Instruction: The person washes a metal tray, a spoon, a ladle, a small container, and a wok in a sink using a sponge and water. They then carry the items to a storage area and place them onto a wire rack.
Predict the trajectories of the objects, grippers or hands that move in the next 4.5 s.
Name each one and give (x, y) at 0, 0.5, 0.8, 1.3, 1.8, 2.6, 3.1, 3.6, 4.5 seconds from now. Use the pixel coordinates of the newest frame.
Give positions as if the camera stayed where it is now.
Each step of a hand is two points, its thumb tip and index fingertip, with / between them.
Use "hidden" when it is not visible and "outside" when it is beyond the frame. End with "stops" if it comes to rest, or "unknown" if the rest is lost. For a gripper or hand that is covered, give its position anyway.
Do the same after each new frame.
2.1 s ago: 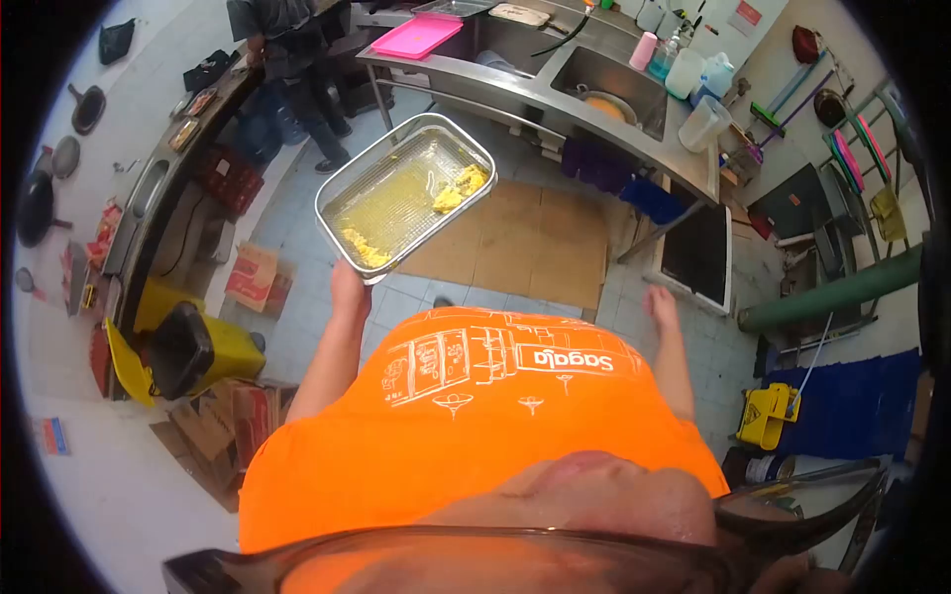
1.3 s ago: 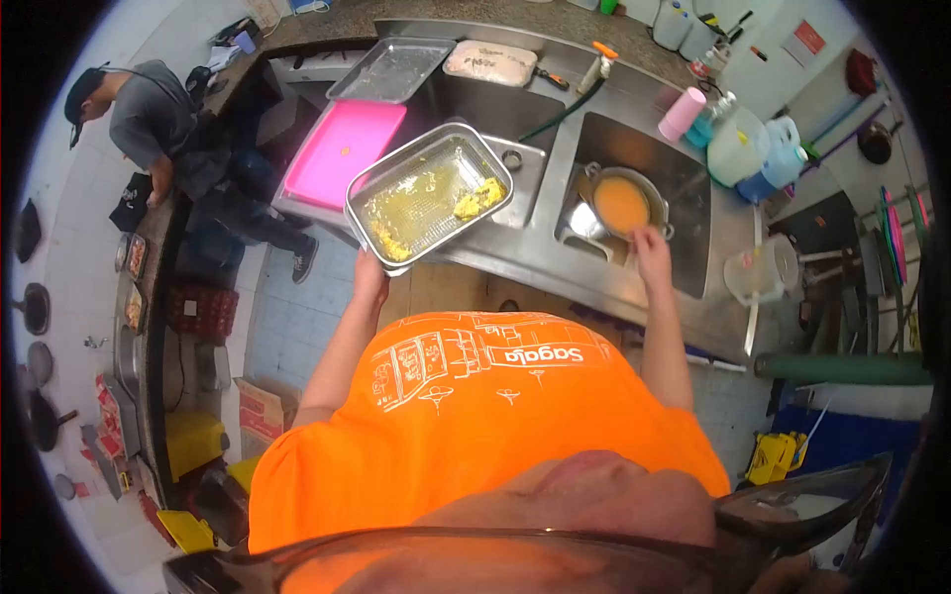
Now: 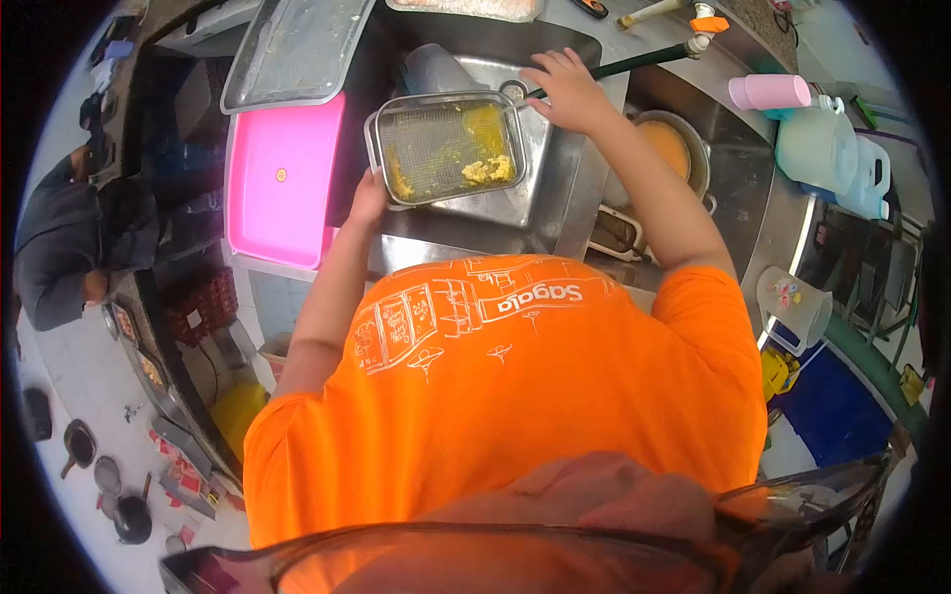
perforated metal tray: (447, 147) (474, 165) (456, 186) (457, 192) (449, 190) (446, 189) (449, 192) (455, 205) (459, 222)
green hose: (618, 67) (613, 84) (613, 95) (609, 117) stops
orange valve handle: (710, 24) (710, 24) (710, 24) (720, 28) (743, 74) (742, 73) (738, 93) stops
left hand: (379, 169)/(387, 166) (412, 157)/(419, 163) (400, 176)/(402, 184) (396, 208)/(393, 211) (385, 192)/(385, 193) (434, 171)/(421, 155) (405, 196)/(405, 196) (400, 193)/(396, 191) (405, 195)/(395, 189)
right hand: (533, 86)/(540, 75) (529, 136)/(538, 127) (506, 161)/(506, 150) (700, 16)/(709, 12) (717, 58)/(759, 69) (742, 86)/(747, 75) (488, 211)/(506, 209) (498, 238)/(500, 239) (488, 256)/(484, 257)

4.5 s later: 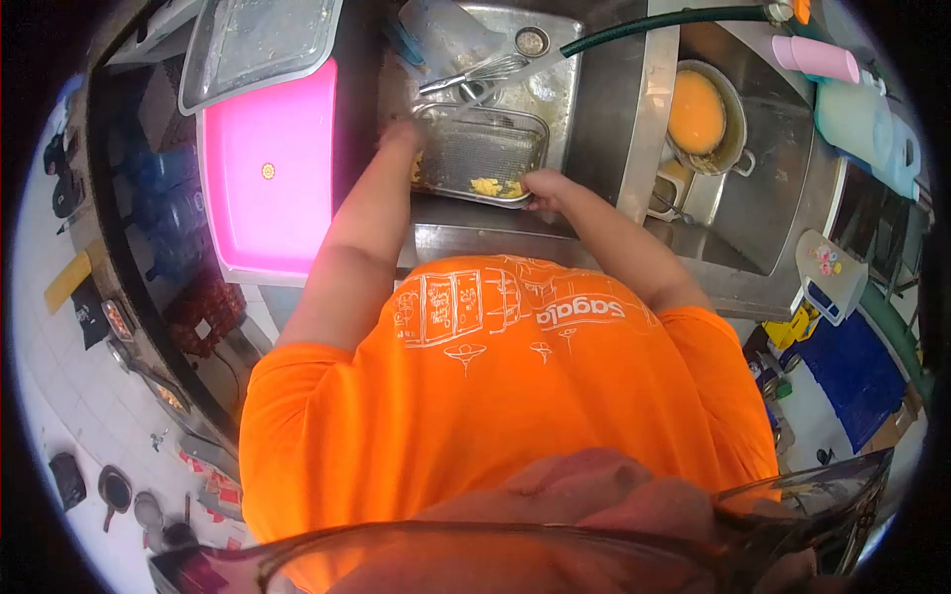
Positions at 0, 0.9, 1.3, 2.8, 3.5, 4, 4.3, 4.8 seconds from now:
perforated metal tray: (478, 153) (479, 156) (461, 141) (439, 136) stops
long metal spoon: hidden hidden hidden (662, 175) (586, 180) (400, 183) (428, 229) (460, 230)
yellow sponge: hidden hidden hidden hidden (559, 96) (525, 69) (476, 132) (493, 134)
left hand: (414, 130)/(400, 125) (480, 97)/(472, 96) (460, 113)/(452, 110) (560, 166)/(556, 148) (560, 154)/(570, 143) (424, 148)/(426, 131) (450, 174)/(453, 159) (484, 153)/(496, 158)
right hand: (519, 185)/(515, 186) (515, 190)/(511, 193) (498, 153)/(505, 144) (841, 82)/(834, 80) (576, 99)/(570, 86) (523, 77)/(527, 62) (471, 133)/(471, 119) (491, 139)/(490, 127)

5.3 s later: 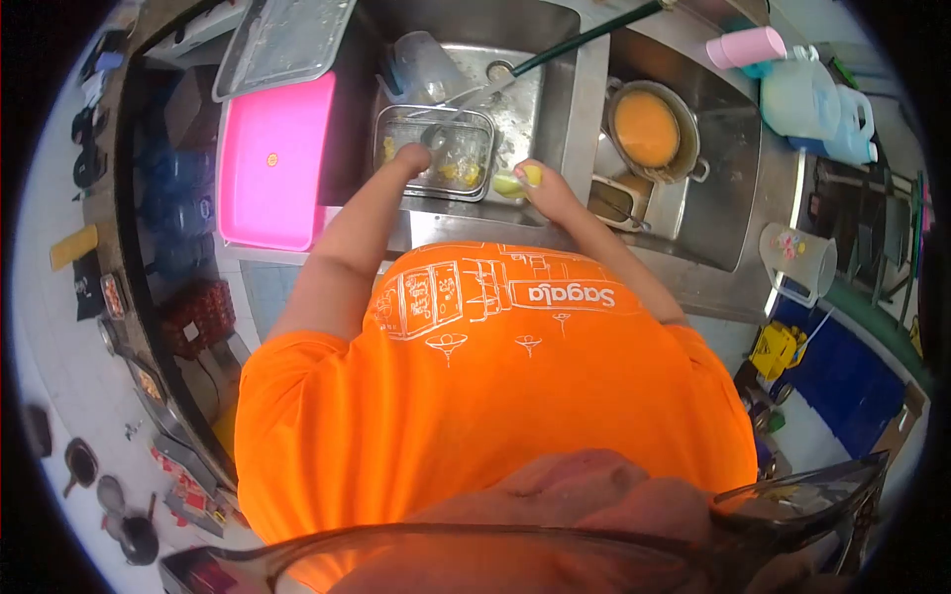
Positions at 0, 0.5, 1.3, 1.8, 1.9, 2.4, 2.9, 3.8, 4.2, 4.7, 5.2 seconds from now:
yellow sponge: (519, 178) (649, 230) (655, 235) (653, 246) (652, 251) (650, 253) (653, 240) (809, 94) hidden hidden hidden
clear plastic measuring jug: (428, 68) (431, 65) (441, 57) (475, 53) stops
wire whisk: (441, 108) (441, 108) (441, 108) (455, 103) (458, 101) (471, 96) (439, 61) (477, 68) stops
small dark ladle: (620, 212) (620, 212) (620, 212) (620, 212) (620, 212) (620, 212) (620, 212) (611, 204) (589, 206) (599, 195) (597, 201)
translucent plastic soap tub: (798, 98) (798, 98) (798, 98) (798, 98) (798, 98) (798, 98) (798, 98) (798, 98) (798, 98) (795, 90) (790, 130)
left hand: (426, 160)/(424, 165) (420, 98)/(405, 86) (405, 59)/(399, 69) (462, 109)/(449, 103) (454, 112)/(444, 105) (454, 101)/(454, 96) (422, 65)/(415, 65) (629, 208)/(620, 208) (606, 215)/(601, 214) (600, 224)/(598, 220) (586, 225)/(584, 224)
right hand: (517, 174)/(517, 174) (656, 223)/(651, 223) (663, 228)/(659, 227) (663, 239)/(658, 239) (665, 244)/(659, 243) (661, 246)/(655, 245) (668, 233)/(660, 230) (806, 87)/(812, 81) (771, 89)/(765, 88) (783, 83)/(779, 81) (788, 117)/(795, 132)

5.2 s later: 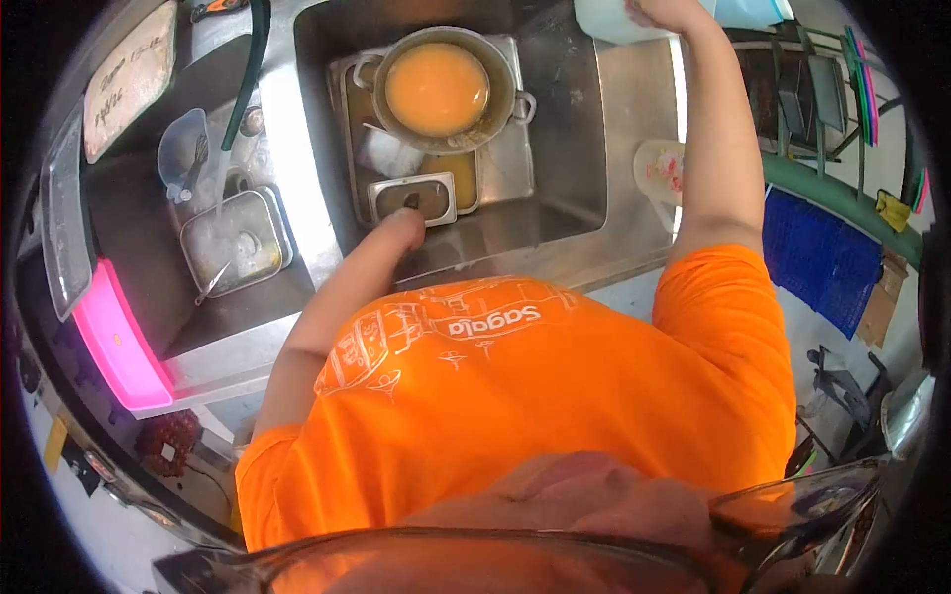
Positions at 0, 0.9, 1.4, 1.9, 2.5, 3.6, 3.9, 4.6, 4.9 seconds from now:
yellow sponge: hidden (522, 158) (521, 147) (532, 145) (273, 227) (258, 208) (253, 217) (500, 184) (576, 158)
small dark ladle: (410, 208) (412, 204) (405, 207) (408, 206) (265, 209) (265, 208) (280, 215) (269, 203) (244, 237)
translucent plastic soap tub: (627, 15) (531, 165) (543, 157) stops
left hand: (406, 243)/(407, 240) (402, 237)/(412, 221) (402, 231)/(407, 218) (398, 230)/(402, 208) (245, 268)/(251, 251) (243, 269)/(251, 261) (251, 281)/(260, 274) (268, 225)/(269, 217) (436, 201)/(440, 195)
right hand: outside/(647, 15) (506, 189)/(510, 188) (493, 158)/(503, 145) (529, 145)/(529, 136) (268, 237)/(267, 205) (266, 211)/(255, 182) (240, 198)/(246, 203) (513, 183)/(509, 174) (569, 161)/(577, 160)

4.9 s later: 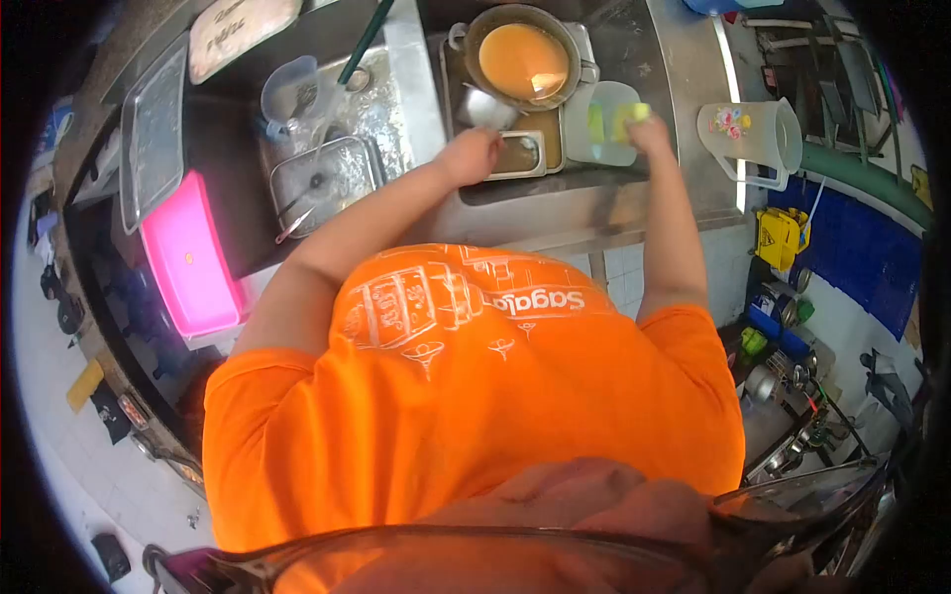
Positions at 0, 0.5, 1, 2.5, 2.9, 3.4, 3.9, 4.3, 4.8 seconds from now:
yellow sponge: (632, 120) (590, 115) (606, 118) (623, 143) (595, 108) (593, 135) (632, 110) (611, 109) (429, 138)
small rectangular steel container: (513, 154) (526, 144) (510, 125) (326, 104) (324, 101) (323, 104) (328, 123) (275, 139) (288, 169)
left hand: (490, 151)/(494, 147) (501, 140)/(491, 131) (517, 159)/(528, 149) (334, 106)/(337, 106) (337, 100)/(322, 95) (336, 101)/(328, 90) (312, 136)/(311, 122) (292, 166)/(306, 146) (272, 178)/(275, 157)
right hand: (624, 122)/(633, 123) (582, 126)/(583, 125) (612, 118)/(611, 113) (626, 145)/(625, 141) (597, 111)/(604, 100) (578, 112)/(577, 108) (634, 111)/(638, 103) (606, 126)/(628, 113) (276, 211)/(271, 191)

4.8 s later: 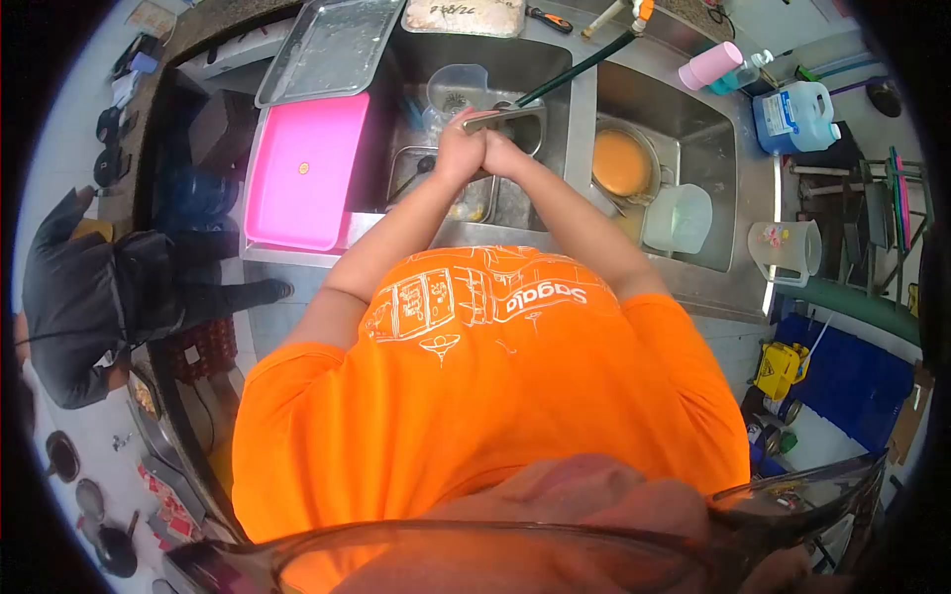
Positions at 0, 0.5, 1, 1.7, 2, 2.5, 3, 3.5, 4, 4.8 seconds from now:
yellow sponge: (601, 169) (463, 153) (466, 182) (504, 150) (501, 137) (462, 162) (468, 152) (476, 141) (465, 160) (705, 214)
small rectangular steel container: (502, 131) (490, 140) (472, 150) (480, 152) (479, 154) (484, 151) (498, 134) (493, 140) (465, 139) (543, 160)
left hand: (481, 130)/(492, 117) (462, 125)/(472, 116) (463, 116)/(468, 104) (478, 143)/(490, 120) (478, 134)/(493, 115) (476, 134)/(481, 124) (459, 117)/(482, 136) (485, 143)/(486, 137) (444, 127)/(447, 134) (548, 150)/(557, 141)
right hand: (462, 158)/(461, 143) (471, 174)/(467, 152) (463, 211)/(473, 188) (521, 157)/(515, 149) (511, 139)/(508, 130) (462, 176)/(462, 176) (539, 107)/(522, 110) (471, 146)/(476, 124) (469, 156)/(457, 136) (698, 210)/(700, 210)

